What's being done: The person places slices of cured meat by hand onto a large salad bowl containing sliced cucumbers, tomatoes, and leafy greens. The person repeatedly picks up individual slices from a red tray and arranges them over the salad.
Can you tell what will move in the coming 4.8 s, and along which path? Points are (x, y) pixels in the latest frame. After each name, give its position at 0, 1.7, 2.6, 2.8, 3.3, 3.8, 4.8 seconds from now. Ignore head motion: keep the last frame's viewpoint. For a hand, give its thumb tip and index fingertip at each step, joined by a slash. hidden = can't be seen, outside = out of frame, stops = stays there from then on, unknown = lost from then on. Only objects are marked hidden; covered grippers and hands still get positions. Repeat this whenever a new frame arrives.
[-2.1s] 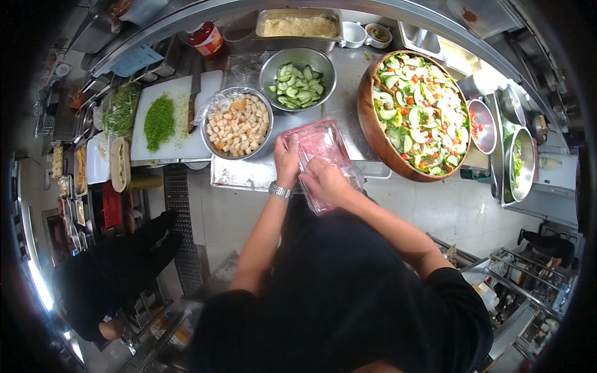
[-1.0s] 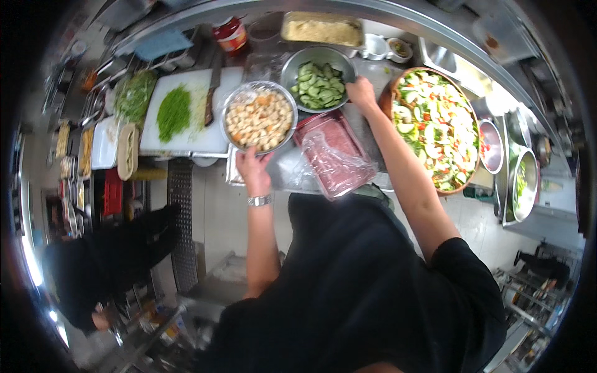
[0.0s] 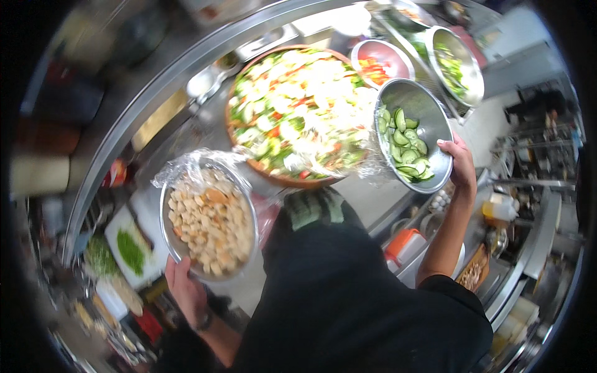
red tray of sliced cured meat: (264, 217) (264, 217) (212, 187) (208, 186) (195, 173) stops
clear plastic lid with film: (235, 197) (235, 197) (209, 188) (192, 193) (201, 249) (214, 247) (214, 247)
steel bowl of croutons: (209, 220) (420, 6) stops
steel bowl of cucumber slices: (413, 136) (468, 31) hidden hidden hidden hidden hidden
left hand: (182, 256)/(179, 239) (432, 67)/(429, 68) (219, 213)/(208, 223) (201, 222)/(204, 224) (177, 255)/(182, 227) (194, 241)/(184, 235) (180, 183)/(178, 176)
right hand: (440, 143)/(432, 128) (500, 59)/(493, 56) (205, 150)/(208, 142) (176, 170)/(181, 164) (237, 271)/(221, 271) (195, 192)/(186, 181) (183, 160)/(180, 162)

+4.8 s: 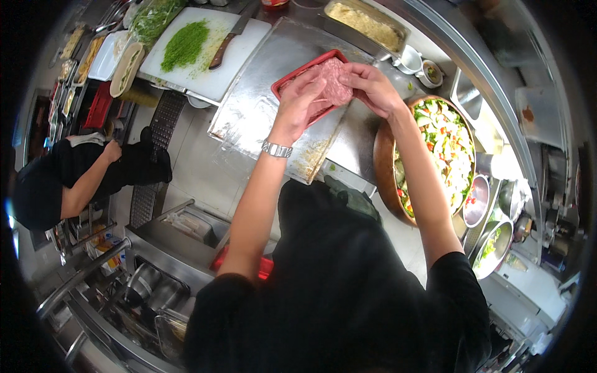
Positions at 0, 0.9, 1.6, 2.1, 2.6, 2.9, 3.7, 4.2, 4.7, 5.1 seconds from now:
round slice of cured meat: (336, 82) (433, 150) (445, 159) (457, 162) (457, 170) (457, 166) (448, 131) (448, 127) (449, 125) (447, 130)
left hand: (319, 85)/(320, 77) (415, 136)/(418, 126) (434, 148)/(434, 137) (446, 161)/(449, 145) (443, 162)/(447, 149) (445, 155)/(446, 142) (441, 119)/(441, 113) (436, 130)/(435, 125) (441, 134)/(436, 129) (439, 141)/(435, 133)
right hand: (342, 77)/(333, 72) (430, 141)/(424, 131) (438, 164)/(439, 159) (449, 157)/(447, 152) (450, 160)/(453, 159) (449, 158)/(453, 151) (442, 125)/(441, 122) stops

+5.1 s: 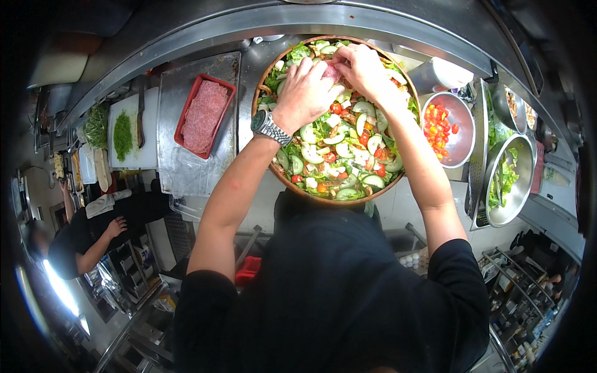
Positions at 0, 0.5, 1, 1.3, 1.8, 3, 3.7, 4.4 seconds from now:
round slice of cured meat: hidden hidden hidden hidden hidden (202, 118) (338, 61) (332, 60)
round slice of cured meat: hidden hidden hidden hidden hidden (191, 135) (210, 137) (218, 130)
left hand: (336, 88)/(329, 82) (310, 56)/(311, 44) (169, 161)/(166, 159) (187, 167)/(184, 164) (202, 147)/(202, 145) (189, 139)/(189, 123) (201, 143)/(198, 127) (210, 134)/(209, 123)
right hand: (335, 62)/(337, 57) (343, 51)/(344, 45) (269, 62)/(264, 56) (207, 112)/(204, 102) (199, 116)/(198, 95) (207, 115)/(211, 102) (338, 64)/(335, 55) (332, 67)/(328, 49)

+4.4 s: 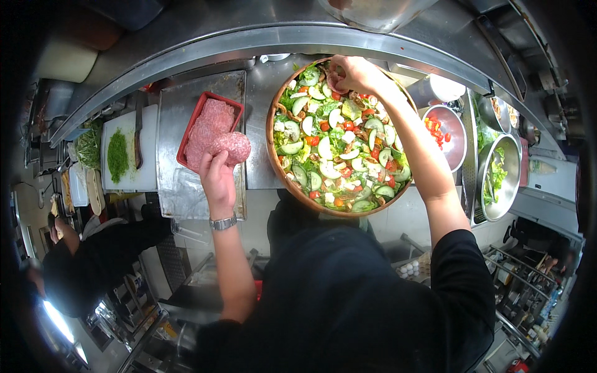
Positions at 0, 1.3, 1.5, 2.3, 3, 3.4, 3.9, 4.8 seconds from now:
round slice of cured meat: (230, 148) (293, 127) (296, 126) (291, 137) (313, 155) (321, 142) (323, 99) (329, 106)
left hand: (222, 152)/(221, 141) (282, 136)/(277, 127) (282, 136)/(280, 130) (283, 137)/(287, 126) (308, 154)/(310, 142) (317, 142)/(314, 132) (323, 101)/(315, 88) (328, 108)/(325, 91)
right hand: (337, 87)/(333, 69) (300, 125)/(300, 117) (309, 125)/(314, 119) (308, 158)/(301, 139) (317, 152)/(318, 147) (326, 141)/(327, 132) (325, 90)/(330, 85) (340, 97)/(333, 87)

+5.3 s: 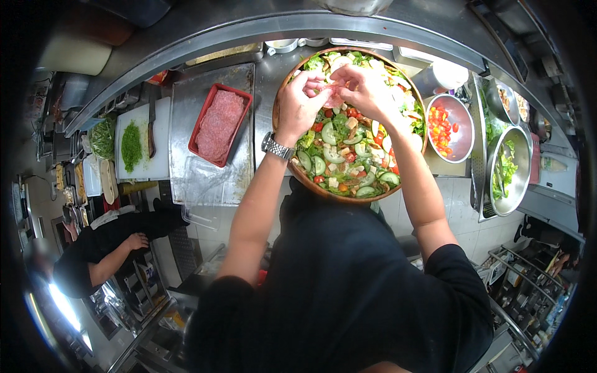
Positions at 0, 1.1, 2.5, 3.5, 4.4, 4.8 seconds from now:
round slice of cured meat: (331, 94) (325, 80) (325, 86) (326, 88) (321, 85) (321, 86)
left hand: (329, 90)/(322, 78) (322, 94)/(322, 91) (327, 94)/(322, 93) (328, 98)/(325, 92) (315, 81)/(315, 68) (319, 80)/(315, 73)
right hand: (337, 90)/(334, 80) (325, 81)/(334, 74) (371, 75)/(374, 73) (339, 87)/(323, 78) (346, 96)/(327, 85) (345, 98)/(329, 86)

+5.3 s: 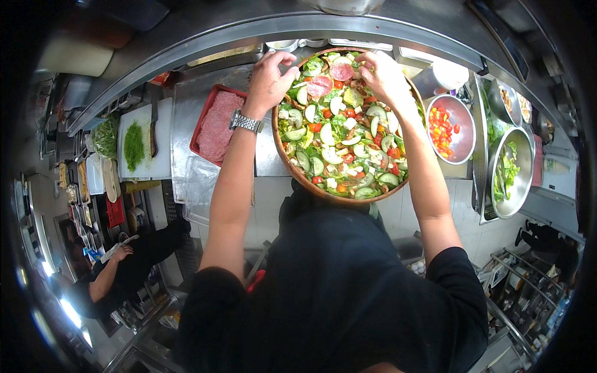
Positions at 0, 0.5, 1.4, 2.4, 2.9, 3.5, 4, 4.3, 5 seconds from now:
left hand: (299, 71)/(294, 60) (316, 79)/(312, 71) (318, 81)/(311, 83) (319, 77)/(310, 71) (257, 80)/(251, 70) (199, 168)/(194, 165) (214, 161)/(211, 158) (221, 152)/(214, 148) (235, 163)/(222, 154)
right hand: (361, 69)/(357, 62) (325, 79)/(330, 76) (321, 97)/(325, 88) (359, 64)/(347, 63) (376, 60)/(363, 52) (228, 121)/(226, 108) (232, 121)/(226, 104) (234, 122)/(223, 110) (226, 124)/(223, 115)

